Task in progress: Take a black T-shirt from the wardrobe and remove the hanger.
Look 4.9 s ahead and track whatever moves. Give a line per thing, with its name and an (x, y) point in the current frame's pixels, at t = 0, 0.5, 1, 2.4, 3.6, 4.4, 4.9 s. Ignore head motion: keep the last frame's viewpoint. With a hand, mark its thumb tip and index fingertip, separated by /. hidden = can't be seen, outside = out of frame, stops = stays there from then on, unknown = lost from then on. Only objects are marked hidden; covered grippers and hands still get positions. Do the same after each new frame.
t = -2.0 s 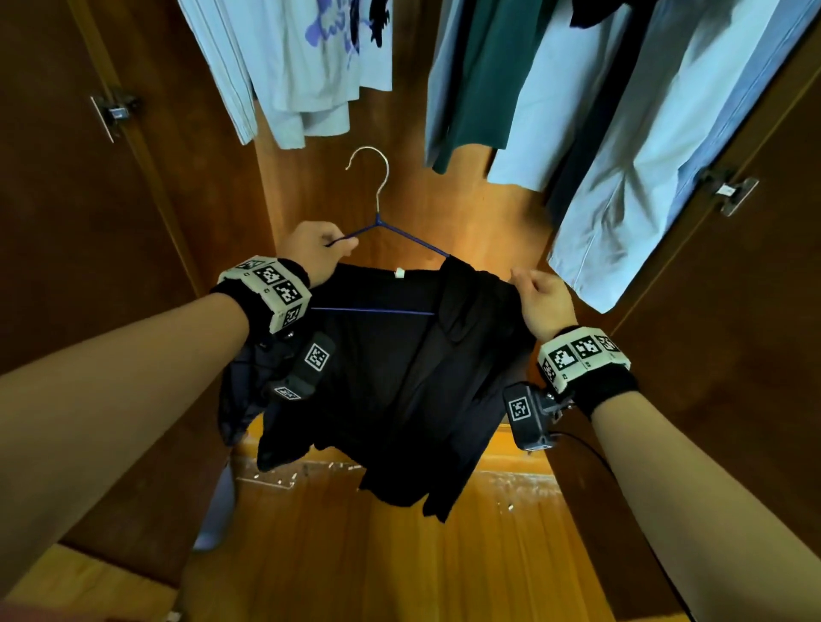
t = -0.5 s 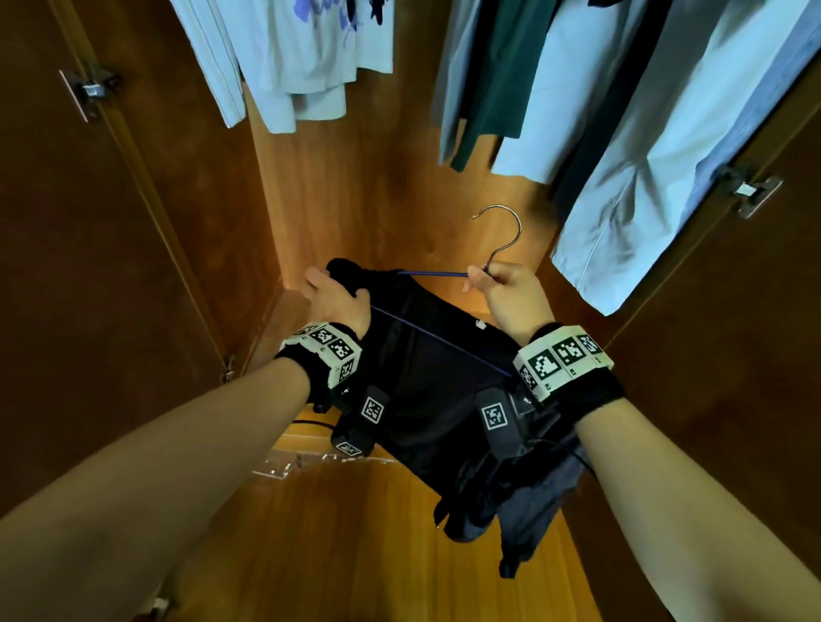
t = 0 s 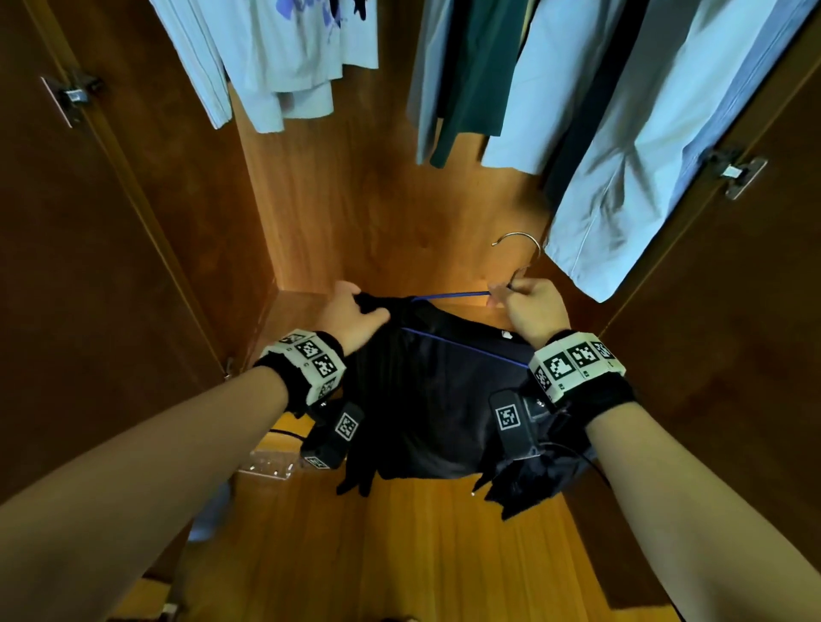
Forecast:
black T-shirt: (430, 391) (433, 388) (412, 398) (356, 444) (516, 204) outside outside
blue wire hanger: (475, 295) (472, 293) (480, 300) (421, 135) outside outside outside
left hand: (384, 306)/(357, 291) (356, 304)/(346, 288) (351, 294)/(363, 301) (390, 215)/(407, 246) outside outside outside
right hand: (490, 280)/(488, 307) (489, 274)/(485, 301) (517, 299)/(528, 306) (479, 245)/(463, 261) outside outside outside

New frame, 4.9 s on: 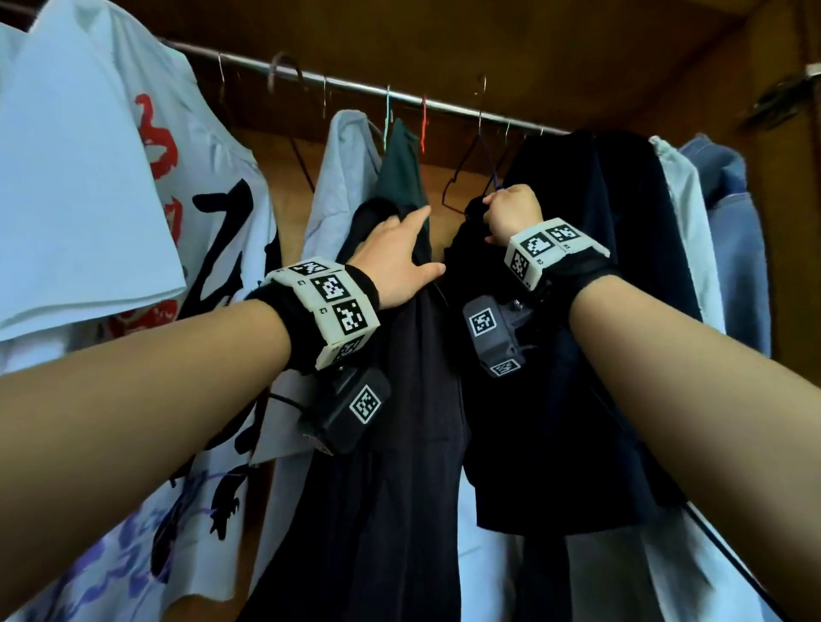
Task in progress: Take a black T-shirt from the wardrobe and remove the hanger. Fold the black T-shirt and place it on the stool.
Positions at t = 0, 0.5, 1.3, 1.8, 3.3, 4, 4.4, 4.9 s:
black T-shirt: (391, 455) (396, 418) outside hidden hidden hidden hidden hidden
blue wire hanger: (477, 154) (463, 156) (471, 197) stops
left hand: (445, 263)/(423, 201) (437, 249)/(423, 195) (434, 433)/(450, 421) outside unknown
right hand: (488, 203)/(485, 199) (496, 160)/(487, 172) (420, 470)/(409, 426) outside unknown

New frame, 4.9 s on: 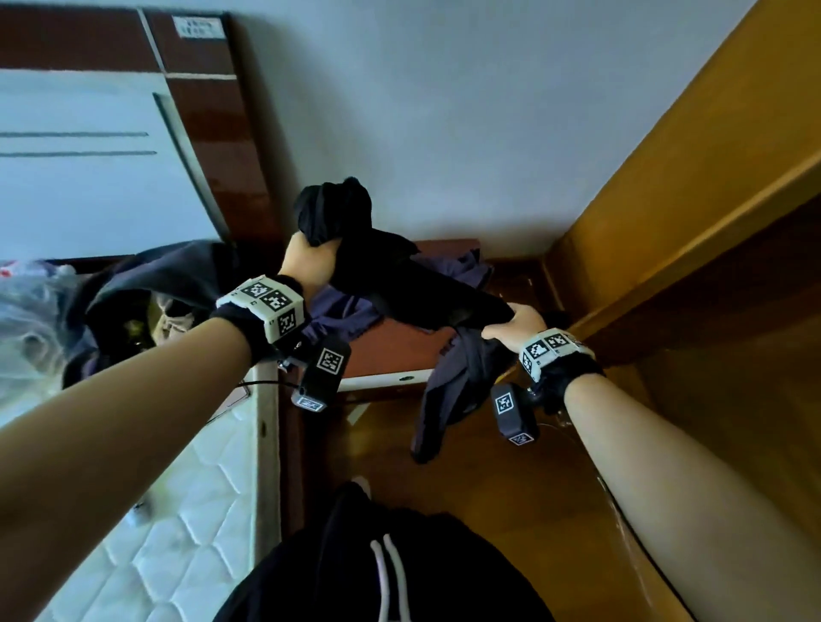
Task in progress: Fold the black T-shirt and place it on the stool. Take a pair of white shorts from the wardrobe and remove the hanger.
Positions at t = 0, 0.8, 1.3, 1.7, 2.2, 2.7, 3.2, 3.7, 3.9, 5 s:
black T-shirt: (410, 289) (395, 236) (402, 254) (436, 268) (436, 268) hidden hidden hidden hidden hidden
left hand: (342, 240)/(347, 240) (325, 238)/(316, 234) (338, 267)/(326, 265) (421, 293)/(423, 280) (761, 460)/(750, 462) outside unknown
right hand: (478, 334)/(483, 329) (454, 240)/(457, 228) (455, 258)/(455, 254) (483, 331)/(477, 337) (784, 529)/(770, 516) outside unknown

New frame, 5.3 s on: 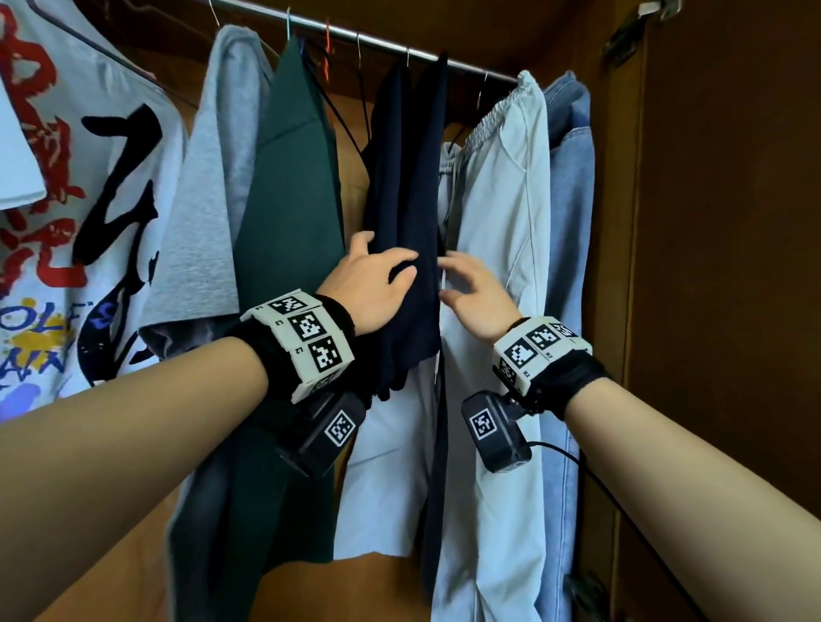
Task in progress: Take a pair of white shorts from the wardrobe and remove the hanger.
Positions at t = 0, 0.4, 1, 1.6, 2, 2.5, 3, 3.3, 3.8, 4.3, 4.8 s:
white drawstring shorts: (494, 276) (494, 276) (451, 351) (452, 358) (499, 301) (492, 278) (472, 268) (467, 269) (462, 282) (485, 415) outside
brown wire hanger: (472, 118) (472, 118) (472, 118) (472, 118) (472, 118) (480, 114) (477, 94) (475, 92) (478, 82) (485, 196) (477, 268)
navy shorts: (404, 218) (440, 233) (418, 202) (417, 197) (421, 240) (417, 248) (413, 250) (408, 249) (396, 249) (409, 225) (399, 251)
left hand: (413, 266)/(415, 247) (420, 263)/(424, 231) (462, 289)/(467, 256) (459, 289)/(465, 252) (454, 214)/(461, 188) (455, 167)/(459, 132) (452, 167)/(452, 140) (439, 164)/(438, 133) (425, 196)/(421, 151) (421, 297)/(410, 245) (395, 419)/(386, 345)
right hand: (442, 294)/(431, 262) (496, 288)/(491, 270) (528, 282)/(530, 250) (512, 277)/(500, 240) (505, 211)/(509, 187) (517, 100)/(528, 88) (485, 89)/(492, 101) (498, 86)/(499, 95) (509, 73)/(498, 93) (540, 192)/(538, 227) (578, 289)/(602, 356)

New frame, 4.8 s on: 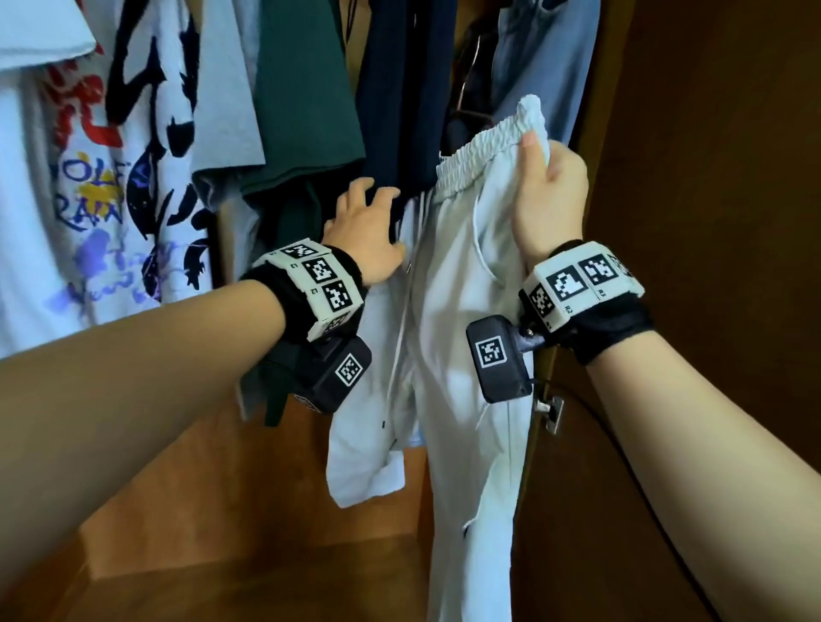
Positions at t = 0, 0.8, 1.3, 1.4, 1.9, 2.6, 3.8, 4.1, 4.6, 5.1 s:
white drawstring shorts: (443, 346) outside outside outside outside outside outside outside outside outside
brown wire hanger: (462, 113) (208, 482) outside outside outside outside outside outside outside outside
navy shorts: (404, 96) (225, 502) stops
left hand: (398, 241)/(392, 188) (242, 432)/(234, 417) outside outside outside outside outside outside outside outside
right hand: (532, 129)/(537, 173) (417, 492)/(422, 563) (317, 596)/(338, 620) outside outside outside outside/(254, 610) outside outside outside

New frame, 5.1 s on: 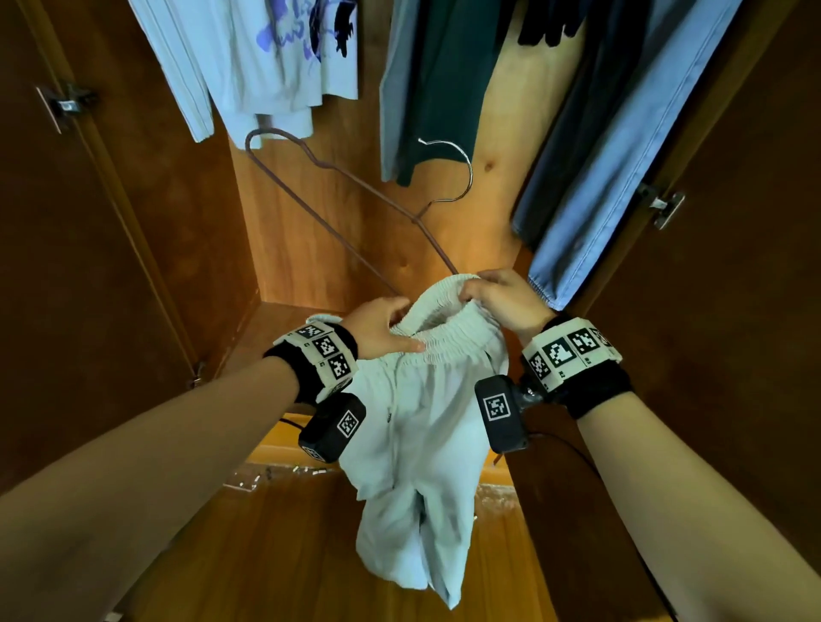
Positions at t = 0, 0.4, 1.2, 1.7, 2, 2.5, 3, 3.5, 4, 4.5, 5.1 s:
white drawstring shorts: (423, 423) (424, 423) (361, 440) (407, 401) (430, 383) (474, 313) (523, 85) outside outside outside outside
brown wire hanger: (398, 218) (444, 210) (402, 298) (439, 260) (470, 224) (669, 66) outside outside outside outside outside
left hand: (432, 351)/(414, 323) (422, 343)/(411, 317) (398, 308)/(412, 299) (440, 255)/(449, 256) (462, 238)/(467, 231) (542, 140)/(532, 102) outside outside outside outside outside
right hand: (460, 291)/(458, 298) (478, 265)/(478, 295) (436, 318)/(444, 336) (468, 308)/(481, 325) (544, 301)/(540, 338) (714, 146)/(678, 167) outside outside outside outside outside

